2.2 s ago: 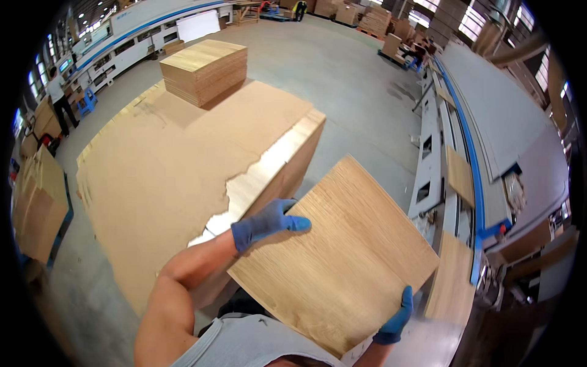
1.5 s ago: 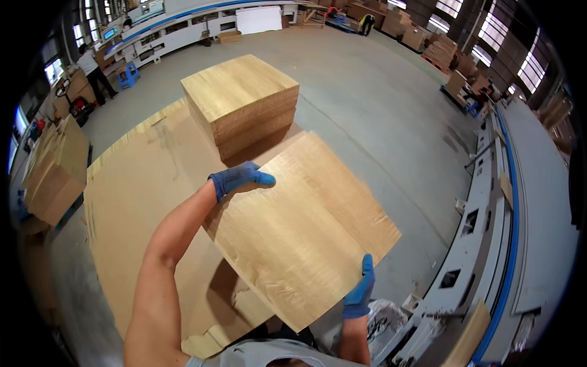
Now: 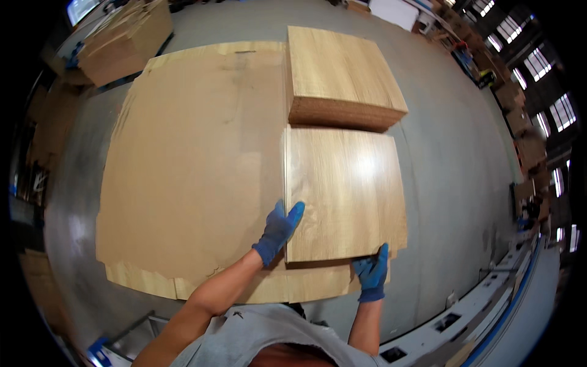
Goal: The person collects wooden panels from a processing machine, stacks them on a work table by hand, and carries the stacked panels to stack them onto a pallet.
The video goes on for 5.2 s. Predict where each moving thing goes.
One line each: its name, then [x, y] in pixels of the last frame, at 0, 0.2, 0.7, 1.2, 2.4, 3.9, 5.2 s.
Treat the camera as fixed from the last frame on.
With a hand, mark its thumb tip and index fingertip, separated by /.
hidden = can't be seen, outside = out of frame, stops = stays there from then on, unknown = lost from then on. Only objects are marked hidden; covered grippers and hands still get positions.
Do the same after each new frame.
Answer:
left hand: [300, 207]/[287, 206] [299, 208]/[287, 206] [301, 199]/[287, 192] [303, 197]/[286, 191] [286, 118]/[284, 113] [275, 173]/[278, 167] [260, 256]/[268, 251]
right hand: [388, 247]/[372, 241] [383, 242]/[372, 234] [392, 236]/[379, 232] [402, 179]/[393, 183] [384, 132]/[382, 129] [400, 188]/[392, 189] [311, 352]/[306, 354]

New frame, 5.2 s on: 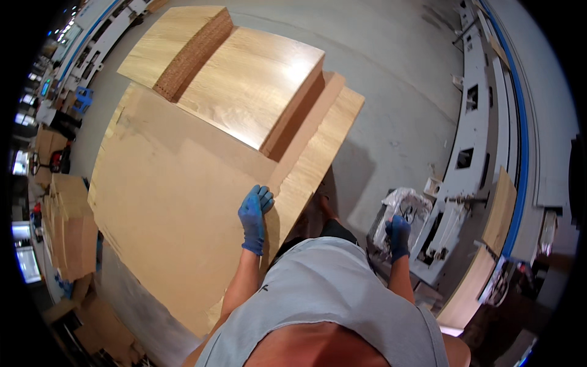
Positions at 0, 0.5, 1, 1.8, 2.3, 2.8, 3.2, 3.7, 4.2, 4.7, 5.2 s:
left hand: [254, 193]/[259, 185] [283, 208]/[287, 201] [336, 258]/[338, 250] [229, 185]/[225, 176] [215, 168]/[215, 163] [211, 164]/[217, 158] [212, 165]/[216, 160] [203, 167]/[209, 166] [201, 149]/[207, 150] [186, 138]/[190, 141] [192, 131]/[198, 135]
right hand: [392, 218]/[391, 222] [400, 287]/[396, 289] [407, 328]/[407, 323] [401, 256]/[397, 250] [338, 55]/[330, 57] [271, 61]/[270, 72] [274, 67]/[272, 74] [272, 65]/[268, 71] [272, 68]/[268, 73] [267, 64]/[268, 60] [276, 58]/[272, 57]

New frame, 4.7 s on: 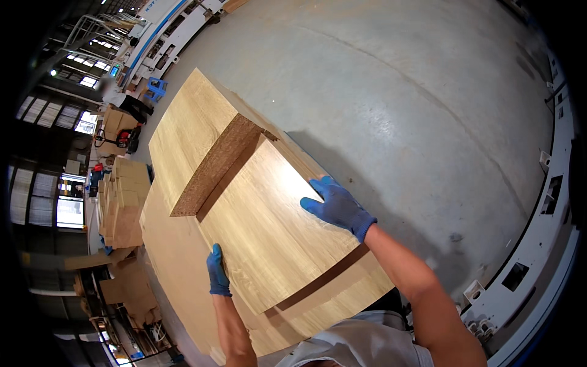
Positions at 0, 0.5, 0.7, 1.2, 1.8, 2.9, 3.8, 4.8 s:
left hand: [214, 247]/[222, 242] [219, 247]/[227, 245] [216, 249]/[226, 245] [213, 251]/[223, 245] [214, 247]/[225, 245] [192, 217]/[203, 207] [195, 216]/[204, 207] [204, 241]/[212, 232]
right hand: [301, 204]/[312, 180] [313, 201]/[317, 178] [309, 205]/[316, 178] [305, 210]/[317, 184] [305, 207]/[314, 183] [270, 128]/[268, 129] [265, 131]/[263, 135] [267, 133]/[263, 125]

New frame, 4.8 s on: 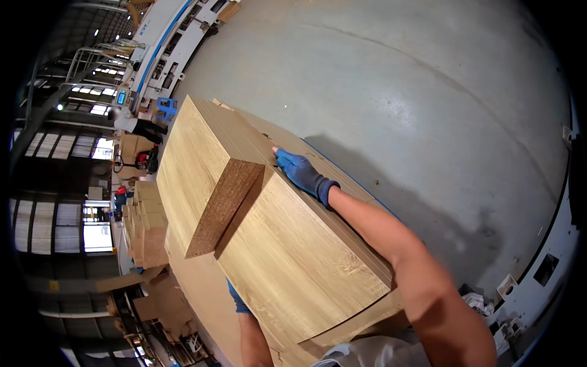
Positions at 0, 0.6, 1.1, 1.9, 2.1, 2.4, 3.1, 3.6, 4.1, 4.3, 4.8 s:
stack of light oak wooden panels: [295, 259] [297, 254] [293, 258] [294, 263] [304, 263] [301, 290] stops
left hand: [227, 271]/[235, 260] [227, 269]/[238, 257] [230, 269]/[239, 263] [261, 306]/[275, 298] [272, 293]/[282, 283] [310, 267]/[313, 253] outside outside outside outside outside
right hand: [277, 157]/[272, 147] [280, 156]/[275, 148] [297, 208]/[304, 188] [359, 255]/[363, 233] [365, 248]/[363, 228] [407, 334]/[422, 326] outside outside outside outside outside

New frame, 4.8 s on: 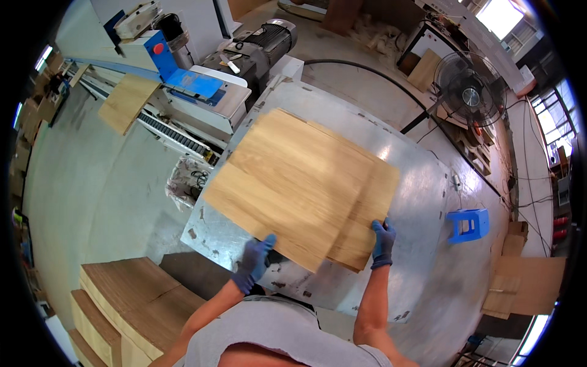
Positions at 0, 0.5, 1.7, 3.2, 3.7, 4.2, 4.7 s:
stack of light oak wooden panels: [362, 216] [310, 191] [297, 188] [289, 207] [285, 275] [280, 271] [270, 287]
light oak wooden panel: [289, 188] [320, 197] [313, 191] hidden hidden hidden hidden
light oak wooden panel: [128, 103] [128, 103] [160, 132] [267, 219] hidden hidden hidden
left hand: [273, 240]/[276, 238] [240, 170]/[226, 161] [202, 172]/[209, 168] [248, 209]/[228, 199] [249, 312]/[236, 303] [250, 306]/[247, 296] [244, 314]/[241, 298]
right hand: [377, 221]/[376, 216] [375, 216]/[371, 213] [362, 205]/[359, 203] [360, 197]/[355, 197] [326, 228]/[320, 221] [322, 230]/[317, 223] [322, 244]/[317, 236]

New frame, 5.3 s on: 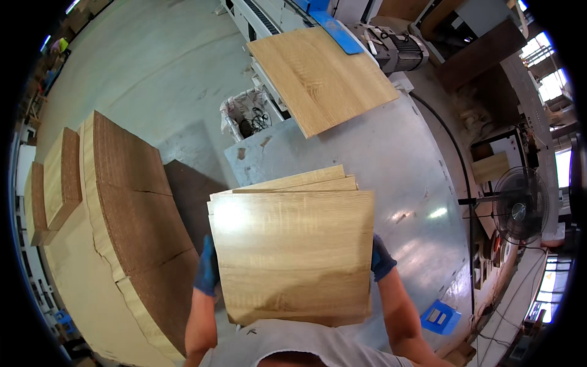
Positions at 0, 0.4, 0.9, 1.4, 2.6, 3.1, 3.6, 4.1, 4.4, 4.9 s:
stack of light oak wooden panels: [293, 250] [317, 246] [363, 293] [381, 240] [377, 264] [371, 259] [256, 245] [166, 199] [124, 167] [65, 156]
left hand: [214, 241]/[231, 235] [223, 237]/[235, 229] [274, 258]/[279, 245] [279, 214]/[288, 204] [292, 242]/[299, 237] [277, 252]/[286, 250] [192, 241]/[201, 239] [127, 209]/[135, 206] [93, 182]/[101, 176] [45, 168]/[49, 162]
right hand: [364, 230]/[355, 230] [403, 248]/[394, 240] [439, 271]/[435, 256] [448, 258]/[444, 243] [425, 297]/[422, 283] [426, 286]/[422, 271] [343, 215]/[330, 214] [223, 152]/[214, 153] [165, 111]/[161, 118] [88, 98]/[91, 107]

